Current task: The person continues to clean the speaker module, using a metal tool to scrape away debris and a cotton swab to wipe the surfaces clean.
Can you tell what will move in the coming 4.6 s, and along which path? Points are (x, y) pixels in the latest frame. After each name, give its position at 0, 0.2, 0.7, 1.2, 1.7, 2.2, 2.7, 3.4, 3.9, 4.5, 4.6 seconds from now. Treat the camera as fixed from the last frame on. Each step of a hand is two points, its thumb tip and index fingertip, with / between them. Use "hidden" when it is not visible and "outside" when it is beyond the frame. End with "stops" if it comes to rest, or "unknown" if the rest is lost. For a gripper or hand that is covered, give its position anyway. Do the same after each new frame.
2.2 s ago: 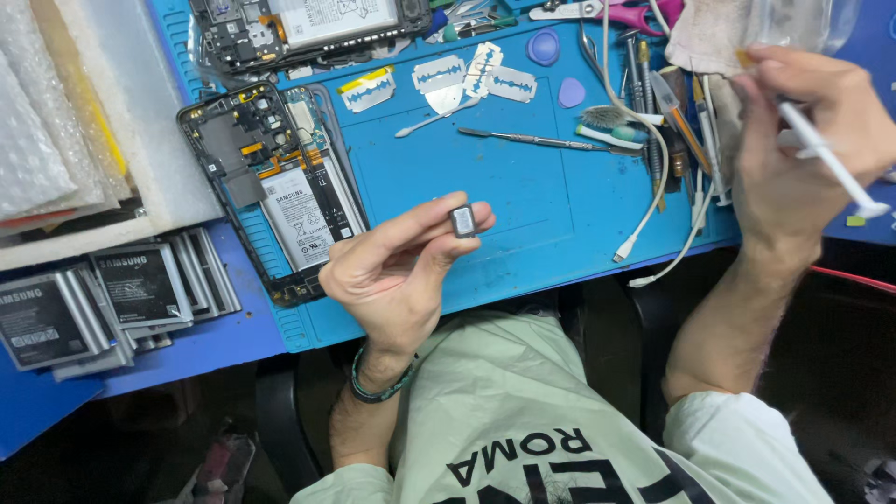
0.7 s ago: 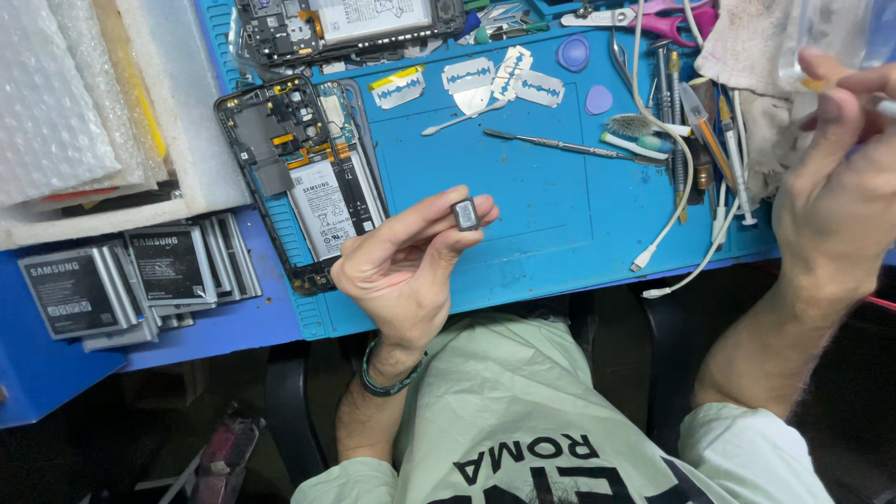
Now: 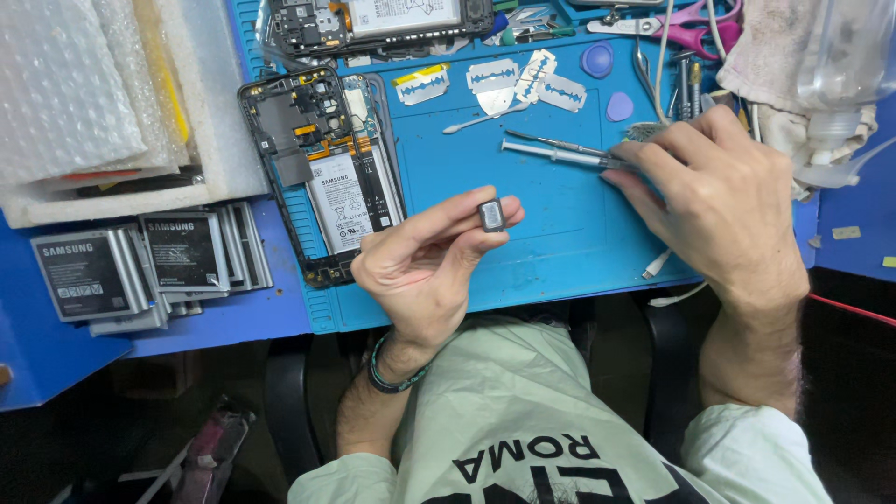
left hand: (489, 220)/(483, 192) (494, 221)/(489, 193) (505, 226)/(500, 198) (502, 226)/(504, 195) (508, 229)/(504, 196) (510, 221)/(504, 193) (510, 223)/(504, 194) (512, 226)/(502, 195) (512, 228)/(506, 196) stops
right hand: (603, 162)/(627, 148) (602, 143)/(623, 120) (552, 56)/(536, 9) (567, 60)/(553, 15) (601, 26)/outside (572, 46)/(564, 20) (554, 23)/outside (563, 20)/outside (582, 22)/(582, 32) (588, 1)/(584, 15) outside/(581, 14)

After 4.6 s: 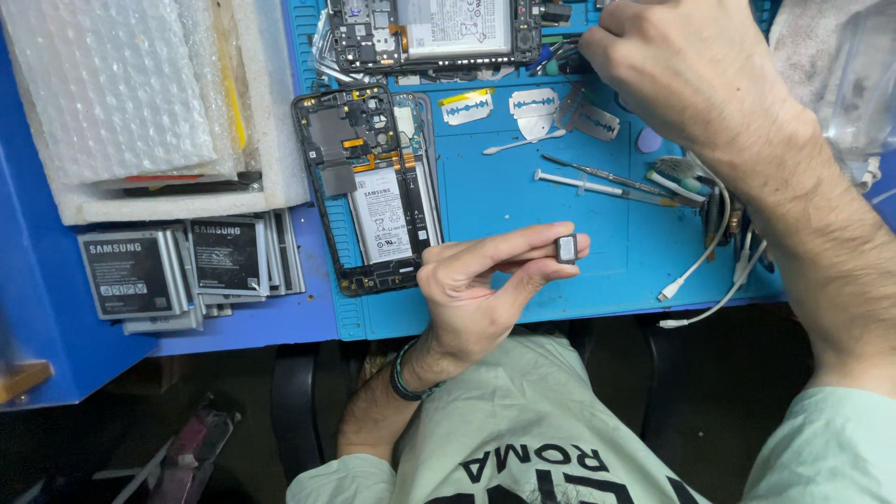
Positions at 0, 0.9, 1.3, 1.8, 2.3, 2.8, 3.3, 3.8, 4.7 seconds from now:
small metal scraper blade: hidden hidden hidden hidden (613, 34) (621, 90) (629, 150) (638, 214) (608, 229)
right hand: (630, 34)/(628, 53) (600, 42)/(604, 64) (595, 36)/(598, 69) (621, 45)/(631, 47) (625, 42)/(625, 33) (664, 97)/(662, 89) (660, 131)/(666, 130) (645, 218)/(645, 195) (628, 216)/(630, 214)

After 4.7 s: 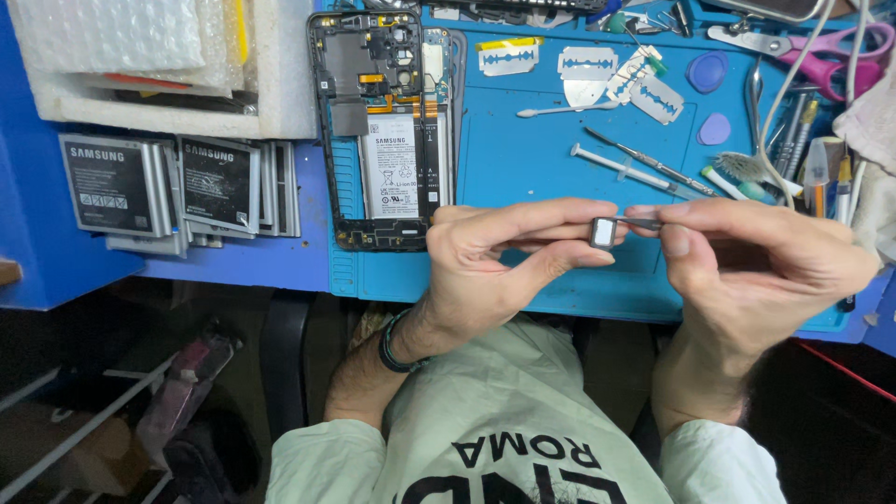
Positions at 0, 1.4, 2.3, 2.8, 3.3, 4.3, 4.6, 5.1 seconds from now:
right hand: (667, 211)/(670, 210) (659, 197)/(668, 192) stops

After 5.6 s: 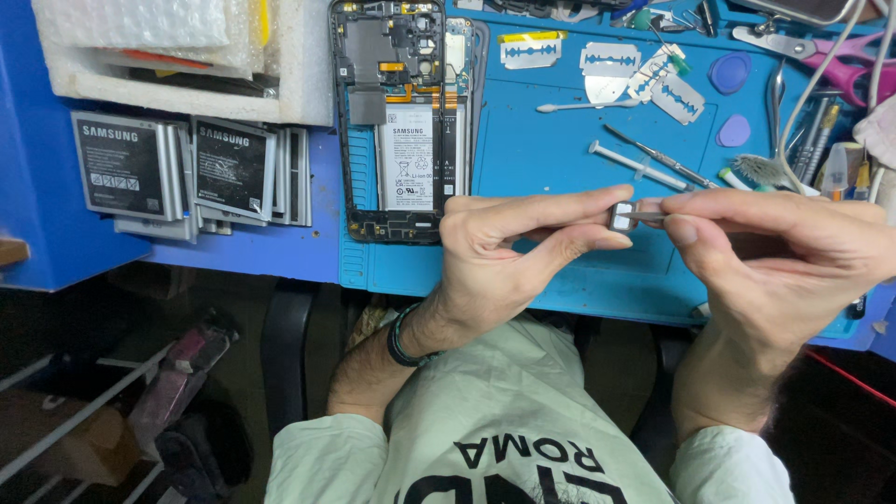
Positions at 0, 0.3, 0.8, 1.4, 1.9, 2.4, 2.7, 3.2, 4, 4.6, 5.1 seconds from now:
small black and silver speaker module: (622, 216) (620, 217) (598, 211) (592, 219) (611, 222) (610, 228) (606, 229) (604, 231) (609, 224) (601, 219) (605, 233)
small metal scraper blade: (648, 216) (648, 218) (759, 228) hidden hidden hidden (755, 227) (666, 245) (635, 234) (663, 204) (639, 197)
left hand: (616, 238)/(615, 194) (616, 239)/(613, 193) (593, 226)/(593, 188) (596, 234)/(580, 201) (609, 232)/(602, 202) (612, 246)/(609, 202) (614, 254)/(604, 205) (606, 251)/(606, 208) (611, 248)/(604, 202) (617, 240)/(597, 195) (606, 242)/(597, 211)
right hand: (679, 201)/(686, 195) (678, 202)/(685, 197) (775, 223)/(781, 218) outside outside outside (785, 222)/(787, 225) (708, 243)/(698, 250) (650, 259)/(652, 260) (668, 205)/(685, 199) (629, 236)/(660, 191)

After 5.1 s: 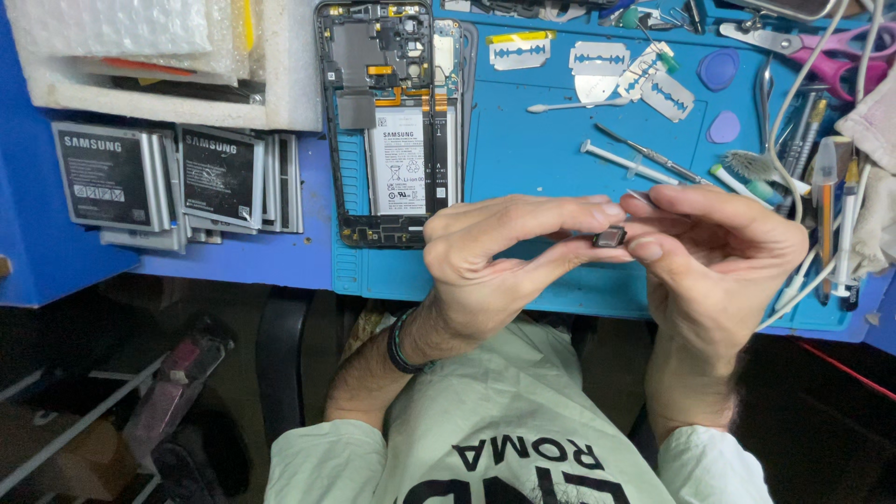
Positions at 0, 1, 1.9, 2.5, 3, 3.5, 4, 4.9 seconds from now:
small black and silver speaker module: (610, 237) (572, 209) (572, 190) stops
small metal scraper blade: (641, 199) (649, 219) (617, 197) (597, 200) (600, 202) (599, 202) (604, 204) (663, 206)
left hand: (612, 246)/(602, 216) (558, 218)/(563, 190) (557, 199)/(569, 164) (559, 204)/(571, 176) (561, 205)/(575, 175) (562, 202)/(577, 172) (560, 198)/(573, 172) (555, 203)/(567, 174)
right hand: (633, 238)/(662, 192) (671, 223)/(686, 178) (639, 203)/(645, 193) (621, 205)/(629, 190) (626, 203)/(632, 194) (622, 205)/(632, 196) (633, 207)/(641, 192) (653, 218)/(678, 217)

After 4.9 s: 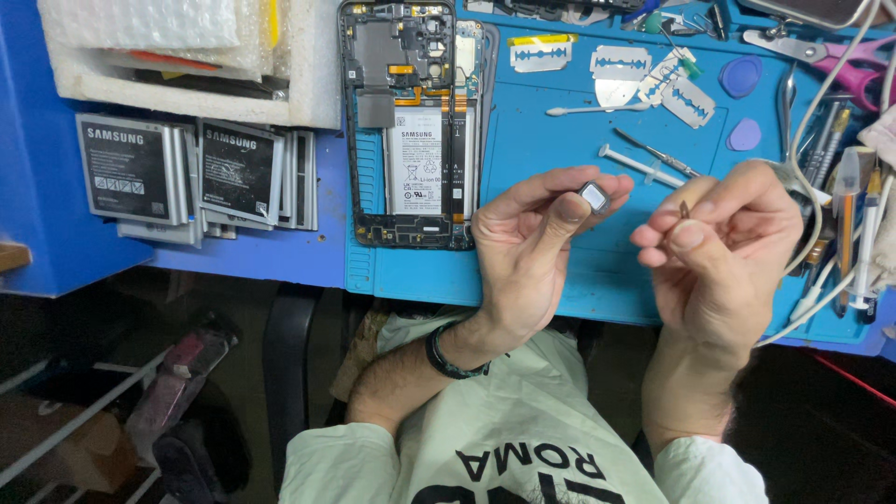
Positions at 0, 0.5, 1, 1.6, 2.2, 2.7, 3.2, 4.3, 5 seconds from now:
small black and silver speaker module: (594, 196) (598, 197) (596, 198) (596, 198) (597, 198) (595, 197) (592, 194) (573, 204) (578, 205)
small metal scraper blade: (685, 211) (653, 206) (621, 201) (615, 206) (613, 205) (610, 205) (618, 212) hidden hidden
left hand: (575, 206)/(588, 177) (579, 206)/(591, 176) (581, 204)/(589, 177) (583, 206)/(592, 179) (583, 205)/(595, 178) (580, 204)/(593, 178) (576, 202)/(589, 172) (559, 212)/(567, 184) (561, 215)/(570, 184)
right hand: (674, 223)/(699, 223) (659, 216)/(657, 206) (638, 215)/(647, 199) (632, 211)/(637, 192) (632, 209)/(638, 187) (627, 211)/(633, 190) (648, 226)/(644, 199) outside outside

